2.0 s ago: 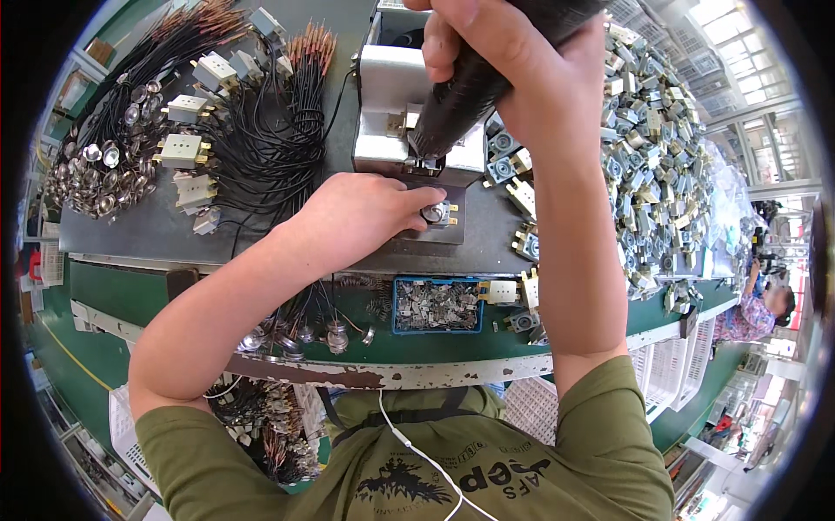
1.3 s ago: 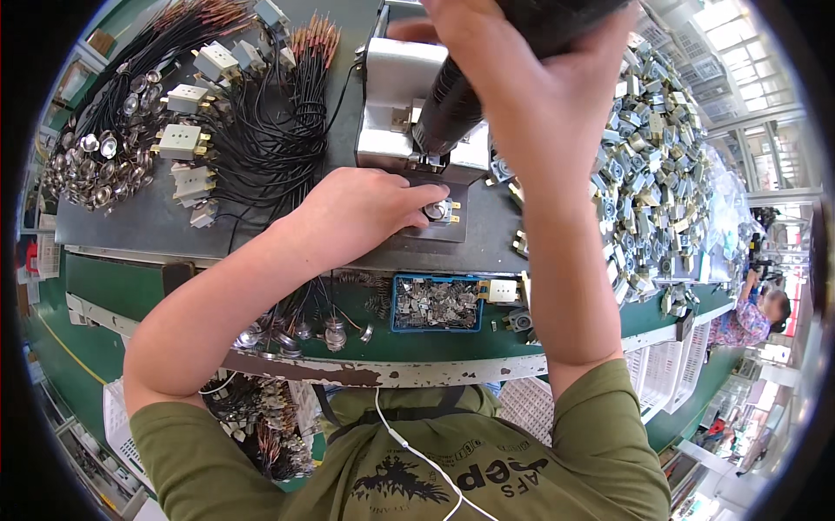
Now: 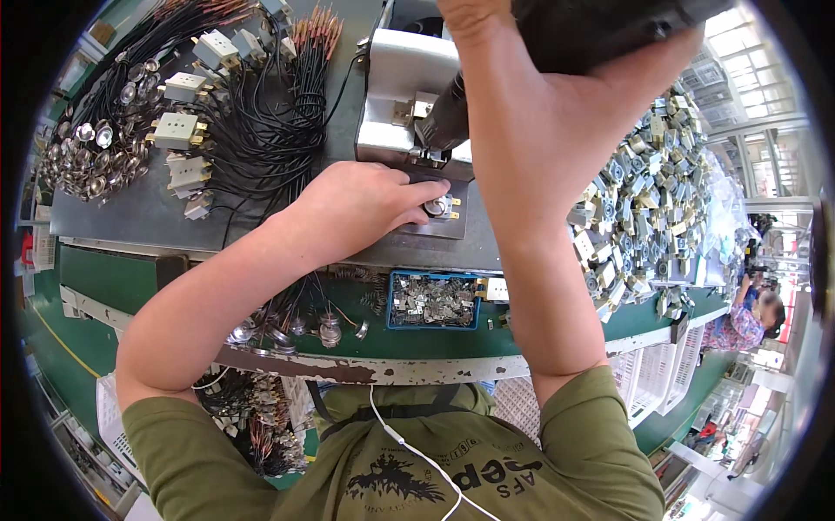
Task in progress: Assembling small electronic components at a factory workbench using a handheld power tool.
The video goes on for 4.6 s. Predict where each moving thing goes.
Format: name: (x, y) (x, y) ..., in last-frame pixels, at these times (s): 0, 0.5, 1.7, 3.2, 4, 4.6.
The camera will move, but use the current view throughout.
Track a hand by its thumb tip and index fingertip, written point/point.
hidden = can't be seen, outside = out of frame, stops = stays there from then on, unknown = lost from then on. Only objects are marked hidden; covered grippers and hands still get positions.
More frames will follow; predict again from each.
black electric screwdriver: (555, 33) (620, 121) (565, 145) (619, 73) (607, 109) (554, 106)
left hand: (421, 222)/(436, 190) (422, 220)/(434, 188) (417, 213)/(429, 188) (418, 309)/(433, 300) (412, 214)/(405, 203) (402, 219)/(399, 209)
right hand: outside (553, 49)/(557, 46) (469, 105)/(518, 70) (567, 44)/(615, 25) (515, 48)/(559, 29) (481, 78)/(605, 30)

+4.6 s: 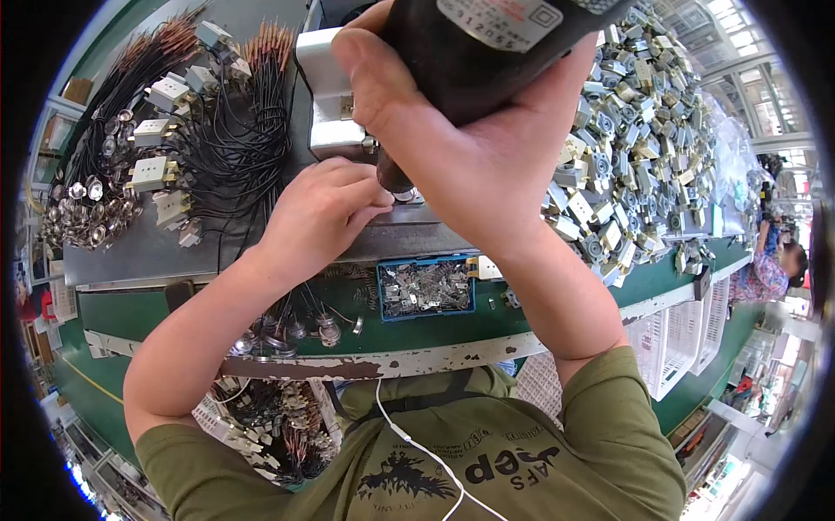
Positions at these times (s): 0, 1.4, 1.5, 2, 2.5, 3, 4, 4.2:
black electric screwdriver: (463, 59) (569, 57) (559, 44) (586, 48) (501, 44) stops
thermostat with fitted capsule and black lead: (404, 194) (416, 194) (421, 198) (316, 120) (159, 145) (151, 132) stops
grey thermostat body with brass tabs: hidden hidden hidden hidden hidden (517, 194) (496, 192) (480, 196)
left hand: (377, 211)/(370, 202) (396, 220)/(403, 186) (397, 222)/(414, 192) (307, 154)/(325, 116) (170, 147)/(157, 125) (312, 267)/(311, 251) (336, 387)/(355, 358) (305, 384)/(332, 360)
right hand: (345, 59)/outside (438, 21)/outside (486, 18)/outside (533, 65)/(661, 24) (611, 205)/(695, 166) (511, 189)/(505, 161) (508, 203)/(496, 154) (496, 204)/(484, 147)

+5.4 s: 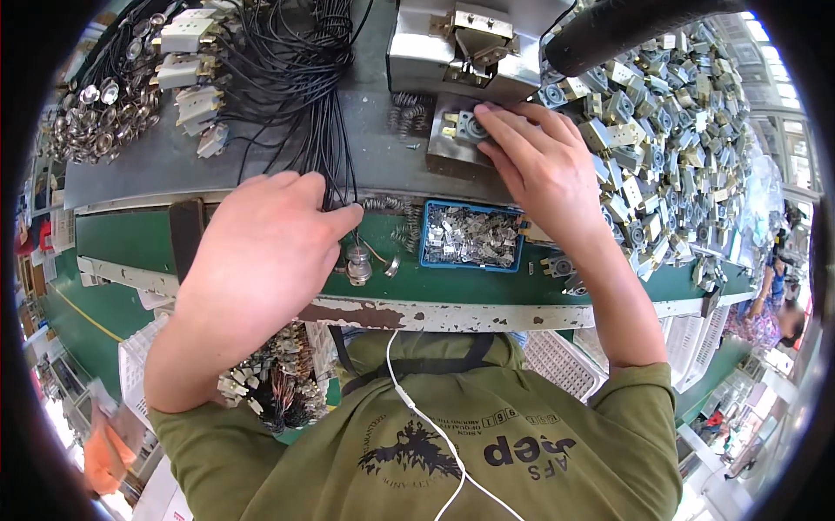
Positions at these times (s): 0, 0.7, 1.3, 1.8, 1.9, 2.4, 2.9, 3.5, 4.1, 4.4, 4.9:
round metal capsule with black lead: (357, 266) (341, 278) hidden hidden hidden (535, 231) (545, 193) (522, 166) (523, 149) (512, 157) (471, 152)
left hand: (317, 244)/(342, 218) (313, 228)/(327, 211) (364, 92)/(366, 74) (463, 138)/(468, 115) (463, 137)/(468, 120) (461, 157)/(470, 132) (446, 177)/(449, 165) (434, 159)/(437, 144) (439, 157)/(441, 140) (425, 167)/(427, 155) (395, 194)/(410, 173)
right hand: (492, 147)/(483, 110) (397, 199)/(391, 132) (506, 192)/(492, 162) (497, 199)/(487, 173) (492, 204)/(485, 177) (499, 242)/(503, 195) (521, 207)/(528, 178) (515, 168)/(483, 138) (522, 155)/(507, 118) (506, 157)/(480, 152) (464, 166)/(455, 158)

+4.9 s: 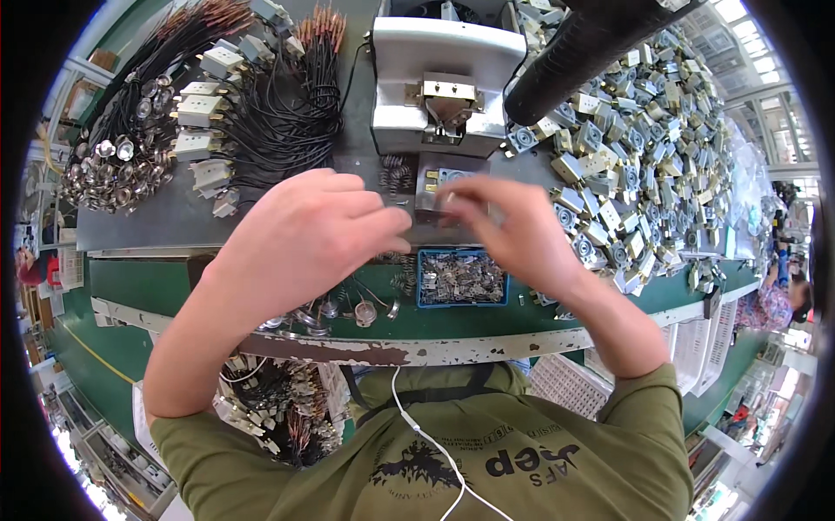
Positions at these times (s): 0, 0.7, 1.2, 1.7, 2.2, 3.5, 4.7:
black electric screwdriver: (587, 46) (587, 46) (587, 46) (587, 46) (544, 66) (561, 19) (615, 85)
round metal capsule with black lead: (447, 204) (477, 211) (465, 237) (465, 174) (459, 180) stops
left hand: (386, 247)/(397, 229) (405, 229)/(416, 218) (431, 258)/(423, 229) (446, 200)/(459, 166) (437, 197)/(458, 170) (438, 197)/(460, 175) (440, 197)/(453, 172)
right hand: (444, 217)/(437, 209) (477, 229)/(460, 200) (466, 261)/(449, 227) (494, 208)/(494, 158) outside outside (536, 29)/(537, 26)

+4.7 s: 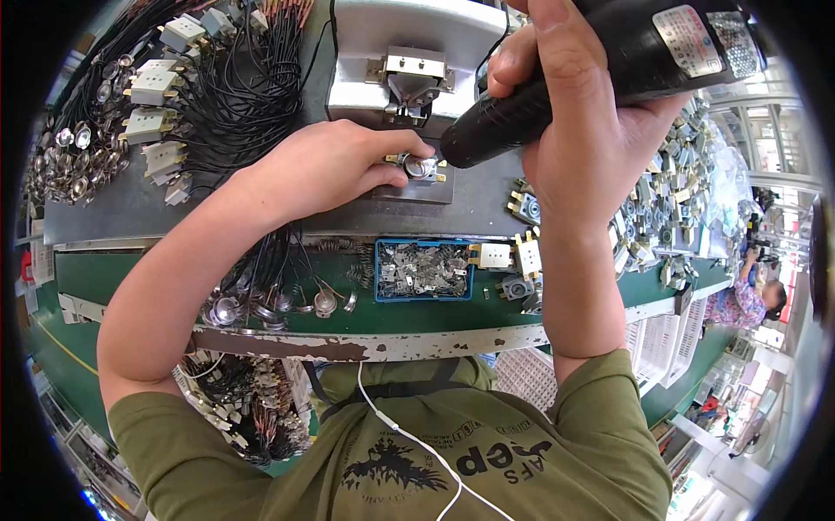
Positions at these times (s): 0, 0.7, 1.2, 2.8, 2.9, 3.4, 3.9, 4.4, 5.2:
black electric screwdriver: (607, 72) (604, 77) (592, 78) (596, 26) (597, 25) (587, 7) (600, 15) outside (549, 56)
left hand: (402, 183)/(419, 156) (401, 183)/(419, 158) (400, 179)/(420, 156) (410, 282)/(418, 269) (410, 283)/(419, 270) (417, 289)/(428, 281) (407, 268)/(417, 259) (406, 267)/(418, 260) (386, 185)/(384, 176)
right hand: outside (522, 22)/(525, 21) (476, 45)/(494, 31) outside outside outside outside unknown

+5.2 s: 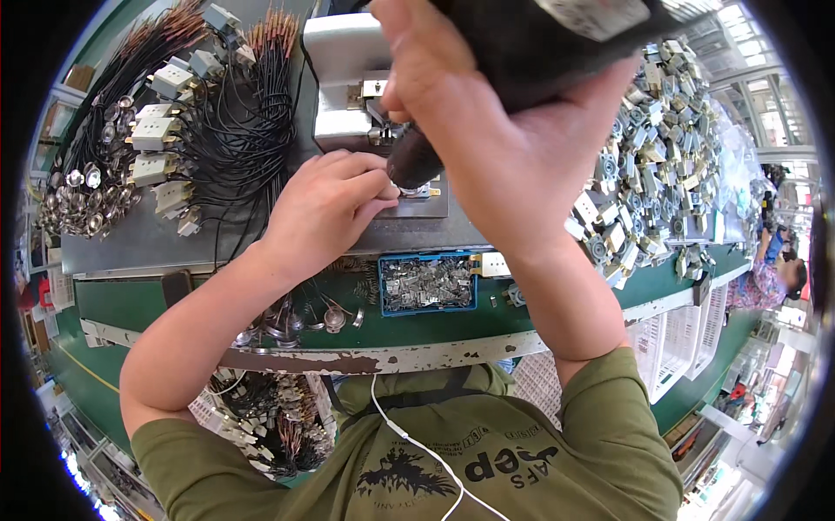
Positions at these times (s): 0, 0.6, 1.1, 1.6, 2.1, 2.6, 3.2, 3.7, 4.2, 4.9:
black electric screwdriver: (515, 59) (416, 53) (435, 56) (598, 63) (551, 35) stops
grey thermostat body with brass tabs: (415, 189) (412, 186) (412, 187) (425, 199) (160, 67) (147, 98) stops
grey thermostat body with brass tabs: hidden hidden hidden hidden hidden (554, 163) (453, 212) (447, 188) (394, 179) (397, 186)
left hand: (382, 203)/(379, 196) (388, 199)/(381, 176) (398, 188)/(381, 165) (400, 223)/(416, 193) (150, 84)/(156, 56) (289, 199)/(293, 177) (345, 304)/(343, 298) (355, 305)/(358, 294) (274, 176)/(282, 153) (241, 171)/(249, 144)
right hand: (369, 58)/outside (301, 81)/outside (314, 106)/outside (542, 22)/outside (571, 129)/(582, 98) (539, 165)/(554, 149) (458, 228)/(462, 201) (446, 218)/(444, 200) (415, 199)/(406, 169) (319, 273)/(332, 260)

